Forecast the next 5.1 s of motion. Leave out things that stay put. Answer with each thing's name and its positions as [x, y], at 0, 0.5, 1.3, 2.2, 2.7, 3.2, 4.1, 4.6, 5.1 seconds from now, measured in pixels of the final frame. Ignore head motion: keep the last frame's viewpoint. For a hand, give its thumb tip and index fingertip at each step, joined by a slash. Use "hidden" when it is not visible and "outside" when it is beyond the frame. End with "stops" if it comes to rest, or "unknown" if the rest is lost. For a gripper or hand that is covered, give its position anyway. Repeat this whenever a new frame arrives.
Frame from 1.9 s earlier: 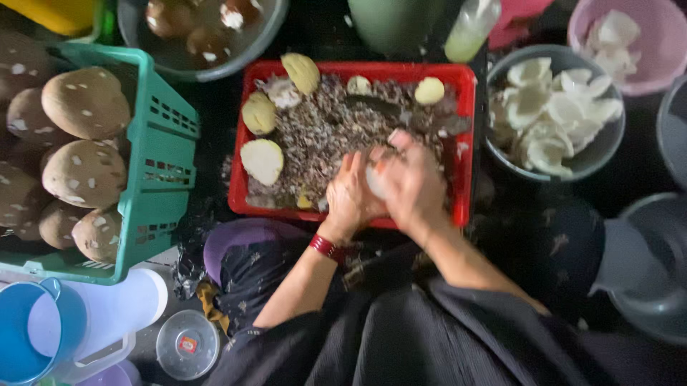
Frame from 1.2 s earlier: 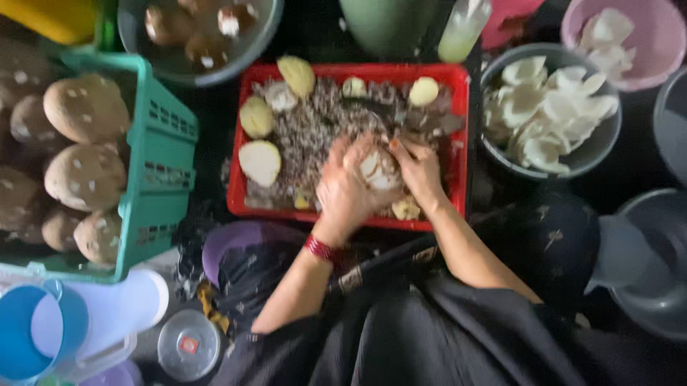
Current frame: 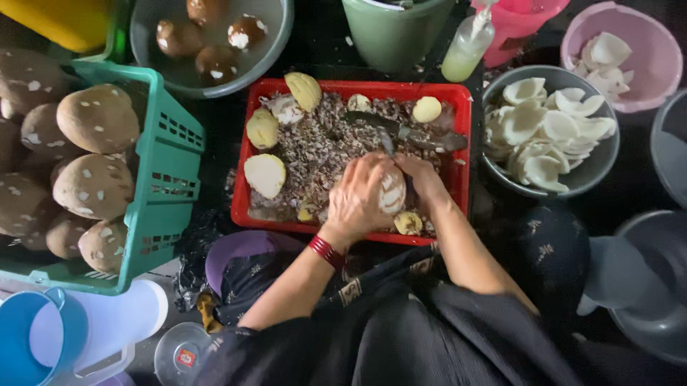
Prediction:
dark-handled peeler: [389, 148] hidden hidden [394, 143] [395, 144] [395, 145] [403, 142] [372, 173] [394, 139]
left hand: [393, 216]/[386, 156] [396, 211]/[376, 159] [390, 215]/[379, 159] [402, 202]/[379, 153] [400, 206]/[383, 157] [390, 208]/[392, 166] [399, 218]/[365, 160] [399, 204]/[376, 158] [400, 206]/[378, 153]
right hand: [399, 151]/[388, 154] [386, 155]/[379, 158] [391, 160]/[381, 161] [388, 161]/[386, 161] [388, 156]/[382, 161] [404, 150]/[392, 153] [402, 162]/[390, 165] [391, 173]/[388, 165] [388, 159]/[385, 152]

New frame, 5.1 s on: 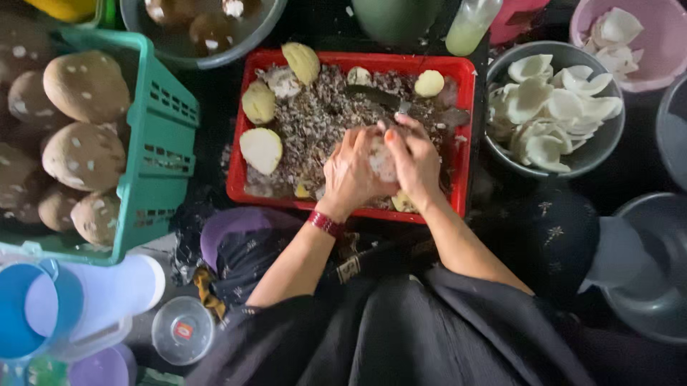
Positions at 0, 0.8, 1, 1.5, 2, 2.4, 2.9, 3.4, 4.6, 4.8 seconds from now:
peeled white coconut: [380, 159] [376, 161] [376, 159] [380, 160] [378, 153] [381, 155] [378, 163] [374, 166] [324, 149] [327, 142]
dark-handled peeler: [395, 118] [384, 129] [388, 129] [397, 129] [400, 129] [402, 129] [406, 129] [403, 128] hidden hidden
large knife with wrapped handle: [408, 106] [408, 106] [408, 106] [408, 106] [408, 106] [408, 106] [408, 106] [408, 106] [415, 118] [422, 113]
left hand: [400, 186]/[379, 131] [393, 181]/[375, 132] [388, 185]/[370, 133] [376, 179]/[380, 128] [398, 176]/[376, 132] [395, 169]/[374, 131] [392, 189]/[376, 137] [392, 195]/[352, 139] [279, 139]/[318, 121] [284, 143]/[326, 125]
right hand: [389, 139]/[386, 131] [380, 133]/[378, 127] [384, 131]/[377, 134] [402, 138]/[400, 137] [390, 138]/[385, 136] [393, 139]/[387, 134] [399, 139]/[394, 142] [405, 138]/[396, 141] [429, 133]/[434, 110] [416, 143]/[427, 128]

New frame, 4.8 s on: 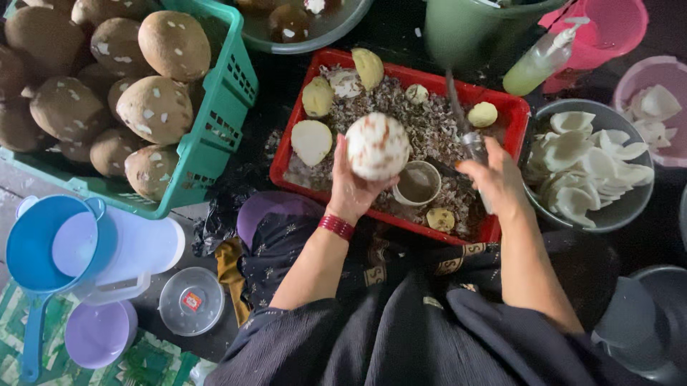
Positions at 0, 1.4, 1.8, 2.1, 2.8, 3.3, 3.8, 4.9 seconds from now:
peeled white coconut: [377, 147] [167, 109] [127, 60] outside [316, 36] [365, 87] [378, 125] [420, 172]
large knife with wrapped handle: [470, 139] [378, 122] [354, 163] [413, 166] [420, 159] [416, 134] [420, 170] [436, 123]
left hand: [338, 138]/[378, 130] [103, 122]/[154, 85] [44, 50]/[67, 36] outside unknown
right hand: [459, 166]/[470, 154] [376, 158]/[376, 143] [356, 188]/[357, 180] [411, 189]/[414, 187] [416, 178]/[419, 178] [417, 157]/[424, 136] [416, 180]/[431, 161] [425, 201]/[425, 147]

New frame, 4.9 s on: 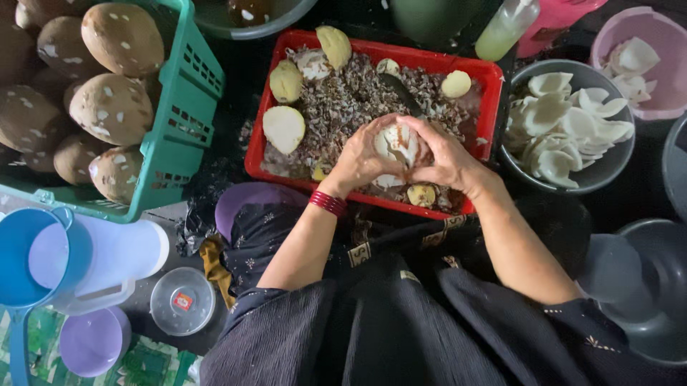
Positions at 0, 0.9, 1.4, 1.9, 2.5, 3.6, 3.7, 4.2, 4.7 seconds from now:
peeled white coconut: [396, 148] [404, 149] [450, 146] [488, 145] outside outside outside [587, 136] [598, 111]
left hand: [403, 172]/[398, 118] [367, 146]/[374, 126] [433, 124]/[431, 101] [480, 133]/[471, 92] [283, 29]/[269, 9] [269, 44]/[252, 28] [269, 52]/[261, 46] [254, 62]/[245, 28] [273, 61]/[256, 30]
right hand: [404, 176]/[398, 122] [427, 145]/[428, 109] [458, 151]/[450, 130] [489, 150]/[480, 128] outside unknown

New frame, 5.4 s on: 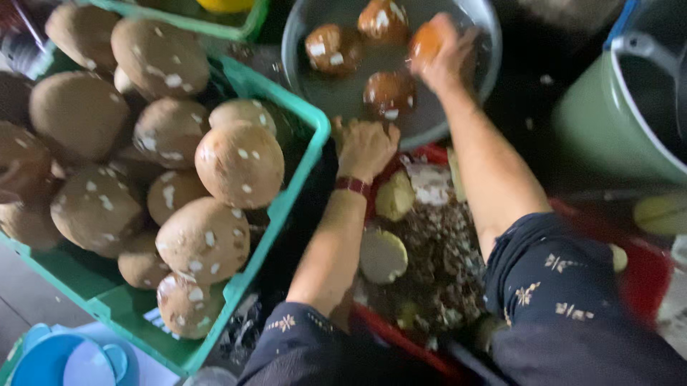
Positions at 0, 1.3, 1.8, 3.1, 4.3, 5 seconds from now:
dark-handled peeler: hidden hidden hidden [522, 256] [516, 264] [505, 245]
large knife with wrapped handle: [620, 351] [620, 351] [616, 329] [587, 283] stops
orange-brown coconut with white patches: [429, 44] [537, 360] [513, 350] [518, 338] [521, 343] [518, 332]
left hand: [393, 125]/[379, 135] [534, 366]/[523, 291] [500, 384]/[503, 299] [515, 370]/[506, 304] [510, 362]/[518, 307] [513, 361]/[517, 299]
right hand: [413, 54]/[432, 4] [606, 310]/[599, 296] [577, 302]/[585, 272] [534, 332]/[525, 310] [536, 326]/[532, 303] [525, 300]/[512, 287]

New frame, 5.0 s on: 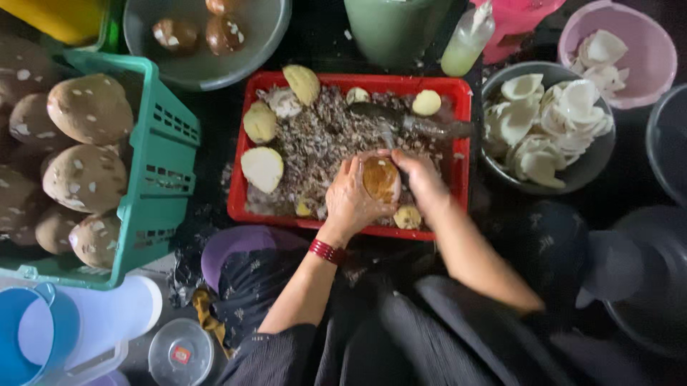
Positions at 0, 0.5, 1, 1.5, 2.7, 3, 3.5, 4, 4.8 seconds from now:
dark-handled peeler: [389, 144] [386, 150] [351, 177] hidden [363, 177] [388, 150] [372, 165] [354, 183] [386, 159]
left hand: [392, 207]/[372, 158] [389, 200]/[377, 154] [383, 184]/[371, 146] [389, 183]/[371, 148] [392, 182]/[368, 142] [388, 198]/[371, 155] [393, 205]/[373, 151] [389, 191]/[370, 151] [379, 193]/[371, 160]
right hand: [391, 164]/[383, 160] [377, 168]/[371, 162] [387, 173]/[382, 158] [384, 168]/[379, 157] [384, 174]/[383, 157] [388, 162]/[380, 159] [392, 164]/[386, 166] [386, 170]/[384, 158] [382, 162]/[377, 152]

